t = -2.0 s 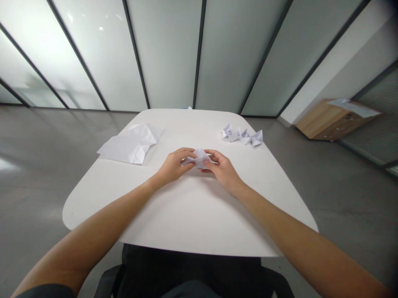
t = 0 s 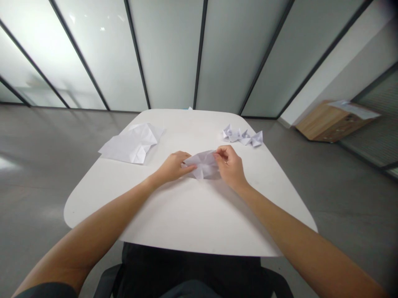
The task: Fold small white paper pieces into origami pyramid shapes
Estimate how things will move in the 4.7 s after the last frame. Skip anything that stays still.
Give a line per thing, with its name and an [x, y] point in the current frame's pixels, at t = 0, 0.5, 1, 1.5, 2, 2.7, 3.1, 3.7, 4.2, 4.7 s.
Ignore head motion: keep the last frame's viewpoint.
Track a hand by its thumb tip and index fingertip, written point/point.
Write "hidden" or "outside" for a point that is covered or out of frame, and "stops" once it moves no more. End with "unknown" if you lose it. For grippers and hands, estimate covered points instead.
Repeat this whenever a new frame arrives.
white origami paper sheet: [203, 165] [200, 159] [194, 161] [197, 157] [198, 155] [199, 157] [199, 157] [196, 152] [195, 160] [198, 160]
left hand: [197, 168]/[194, 166] [195, 156]/[193, 155] [193, 154]/[191, 153] [203, 168]/[195, 148] [190, 154]/[192, 144] [192, 161]/[191, 149] [188, 161]/[191, 154] [183, 148]/[187, 148] [192, 156]/[196, 151] [188, 151]/[195, 148]
right hand: [215, 154]/[216, 154] [213, 154]/[217, 150] [195, 175]/[195, 154] [203, 165]/[199, 155] [212, 159]/[208, 147] [214, 155]/[211, 151] [213, 158]/[212, 152] [214, 157]/[210, 152] [200, 170]/[198, 156] [201, 169]/[201, 161]

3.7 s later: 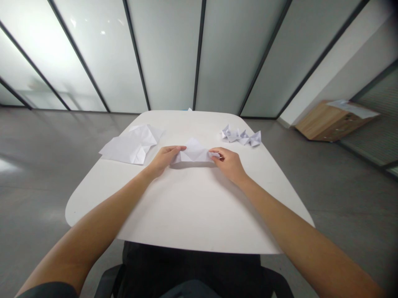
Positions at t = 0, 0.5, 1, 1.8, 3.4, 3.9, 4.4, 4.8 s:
white origami paper sheet: [195, 152] [193, 160] [197, 160] [198, 162] [179, 136] [118, 132] [124, 146] [129, 144]
left hand: [182, 148]/[186, 148] [190, 156]/[195, 151] [187, 151]/[194, 148] [200, 165]/[201, 151] [148, 129]/[146, 131] [116, 145]/[107, 141] [96, 154]/[86, 153] [120, 142]/[119, 136]
right hand: [213, 157]/[209, 152] [198, 169]/[196, 156] [199, 169]/[200, 160] [200, 165]/[202, 160] [225, 146]/[224, 146] [216, 152]/[215, 153] [212, 155]/[211, 156] [167, 222]/[158, 200]

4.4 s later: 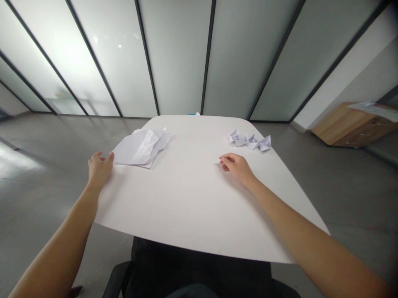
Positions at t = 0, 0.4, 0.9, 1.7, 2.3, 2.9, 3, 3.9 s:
white origami paper boat: [241, 141] [241, 141] [241, 141] [241, 141] [236, 142] [230, 143] [221, 150] [206, 160]
left hand: [113, 155]/[104, 154] [134, 145]/[133, 139] [156, 147]/[156, 140] [165, 150]/[169, 141] [169, 145]/[173, 143] [205, 156]/[204, 148] [205, 154]/[203, 148] [201, 157]/[196, 149]
right hand: [220, 159]/[218, 160] [176, 221]/[167, 200] [158, 157]/[162, 148] [182, 159]/[179, 154] unknown

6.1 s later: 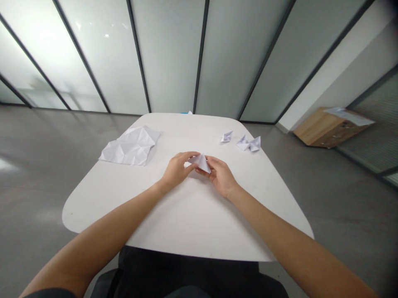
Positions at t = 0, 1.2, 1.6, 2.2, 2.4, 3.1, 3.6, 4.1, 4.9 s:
white origami paper boat: [201, 163] [199, 160] [199, 159] [199, 171] [198, 164] [197, 153] [198, 148] [194, 158] [197, 160]
left hand: [197, 164]/[200, 156] [193, 158]/[193, 155] [193, 157]/[191, 150] [198, 162]/[198, 162] [195, 158]/[192, 160] [181, 147]/[179, 146] [193, 156]/[187, 144] [189, 152]/[191, 153] [195, 157]/[192, 153]
right hand: [208, 157]/[203, 158] [210, 153]/[200, 161] [201, 162]/[202, 162] [202, 163]/[199, 164] [204, 161]/[203, 163] [213, 156]/[217, 155] [205, 160]/[209, 158] stops

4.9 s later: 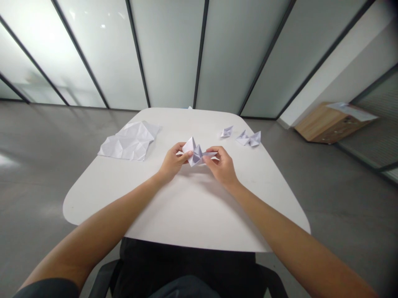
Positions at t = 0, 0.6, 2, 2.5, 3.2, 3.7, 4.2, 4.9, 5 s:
white origami paper boat: [196, 154] [195, 158] [205, 161] [206, 159] [203, 167] [200, 161] [197, 153] [194, 156] [191, 155]
left hand: [194, 152]/[191, 148] [196, 154]/[194, 153] [198, 163]/[202, 153] [197, 163]/[204, 148] [194, 163]/[196, 162] [195, 156]/[194, 152] [188, 146]/[185, 139] [187, 161]/[192, 152] [186, 159]/[190, 155]
right hand: [204, 157]/[207, 152] [202, 158]/[203, 153] [208, 152]/[202, 148] [210, 149]/[206, 151] [210, 150]/[208, 151] [212, 149]/[204, 153] [205, 154]/[205, 151] [205, 153]/[199, 149] [202, 156]/[198, 149]

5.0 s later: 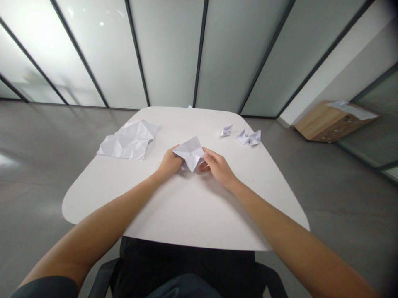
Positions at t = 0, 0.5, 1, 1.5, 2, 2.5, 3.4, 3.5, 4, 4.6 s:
white origami paper boat: [191, 154] [191, 155] [206, 159] [201, 159] [196, 158] [199, 166] [199, 155] [200, 160] [197, 164] [200, 158]
left hand: [185, 158]/[190, 154] [186, 156]/[187, 140] [198, 173]/[203, 149] [196, 157]/[196, 153] [193, 162]/[195, 155] [200, 161]/[203, 160] [196, 158]/[198, 154] [199, 161]/[199, 158] [200, 163]/[200, 155] [195, 155]/[200, 155]
right hand: [202, 155]/[198, 148] [201, 156]/[194, 157] [213, 144]/[202, 153] [201, 162]/[201, 154] [196, 168]/[198, 157] [201, 158]/[208, 162] [211, 147]/[208, 149] [207, 152]/[205, 151] [200, 162]/[203, 156] [206, 157]/[207, 158]

